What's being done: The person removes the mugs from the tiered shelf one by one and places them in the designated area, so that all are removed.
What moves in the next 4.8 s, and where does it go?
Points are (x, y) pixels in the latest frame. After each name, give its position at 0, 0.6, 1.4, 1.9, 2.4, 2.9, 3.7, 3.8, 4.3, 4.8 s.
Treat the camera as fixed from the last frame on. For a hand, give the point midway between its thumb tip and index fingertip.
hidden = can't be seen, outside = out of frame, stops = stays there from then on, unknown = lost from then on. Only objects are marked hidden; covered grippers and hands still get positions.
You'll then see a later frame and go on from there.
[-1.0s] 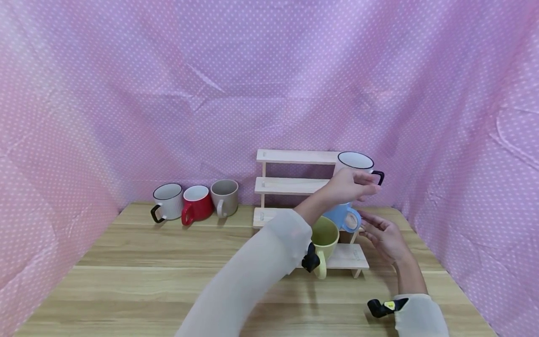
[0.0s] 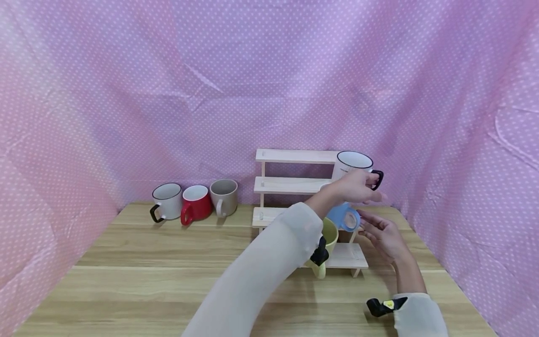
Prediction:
large white mug with black rim and handle: (353, 172) (353, 172) (353, 172) (353, 171) (356, 171) (355, 172) (360, 170) (360, 170) (357, 163) (337, 153)
left hand: (384, 187) (384, 186) (383, 185) (378, 176) (378, 169) (374, 170) (371, 170) (370, 170) (365, 165) (341, 159)

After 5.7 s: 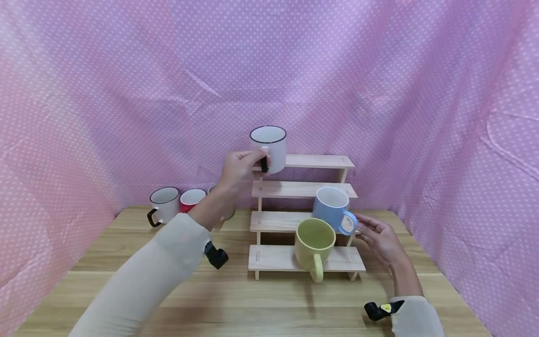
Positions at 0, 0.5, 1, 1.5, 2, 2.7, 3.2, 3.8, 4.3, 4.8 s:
large white mug with black rim and handle: (269, 150) (227, 152) (194, 167) (162, 189) (149, 213) (141, 235) stops
left hand: (267, 156) (223, 156) (187, 174) (153, 197) (132, 221) (121, 240) (117, 248) stops

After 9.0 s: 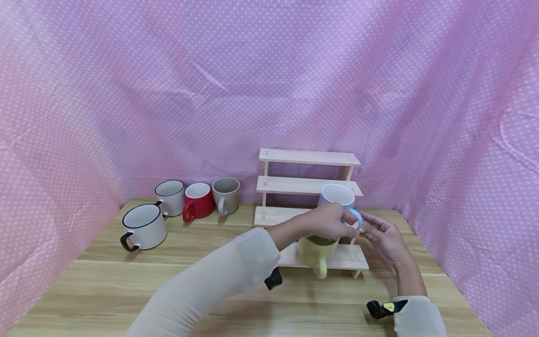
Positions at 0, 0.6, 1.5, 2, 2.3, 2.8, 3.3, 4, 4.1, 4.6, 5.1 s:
light blue mug: (336, 204) (336, 205) (336, 205) (337, 206) (338, 204) (339, 205) (339, 204) (339, 204) (342, 203) (346, 193) (334, 181)
left hand: (359, 230) (360, 232) (354, 233) (356, 229) (357, 223) (357, 218) (359, 217) (357, 217) (356, 217) (356, 210) (339, 196)

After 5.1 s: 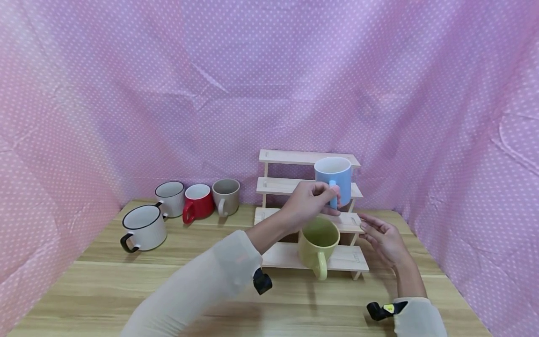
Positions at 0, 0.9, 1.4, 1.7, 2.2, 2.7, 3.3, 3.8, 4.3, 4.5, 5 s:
light blue mug: (334, 182) (280, 171) (252, 171) (233, 173) (208, 186) (198, 204) (195, 228) (184, 232) (178, 232) (177, 230) (178, 227)
left hand: (339, 197) (281, 185) (248, 186) (228, 189) (197, 204) (182, 223) (177, 245) (166, 251) (159, 252) (159, 251) (161, 246)

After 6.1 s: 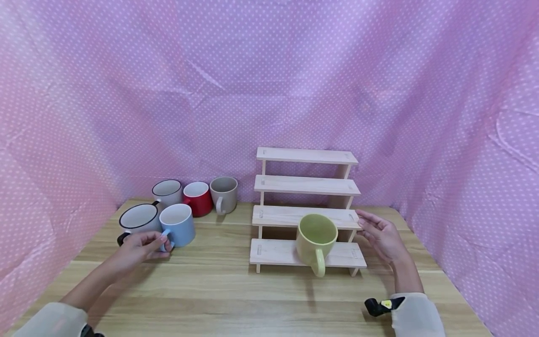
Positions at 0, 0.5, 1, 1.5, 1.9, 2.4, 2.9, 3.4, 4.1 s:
left hand: (163, 245) (159, 242) (174, 225) (207, 224) (234, 230) (263, 246) (288, 267) (304, 274) (315, 276)

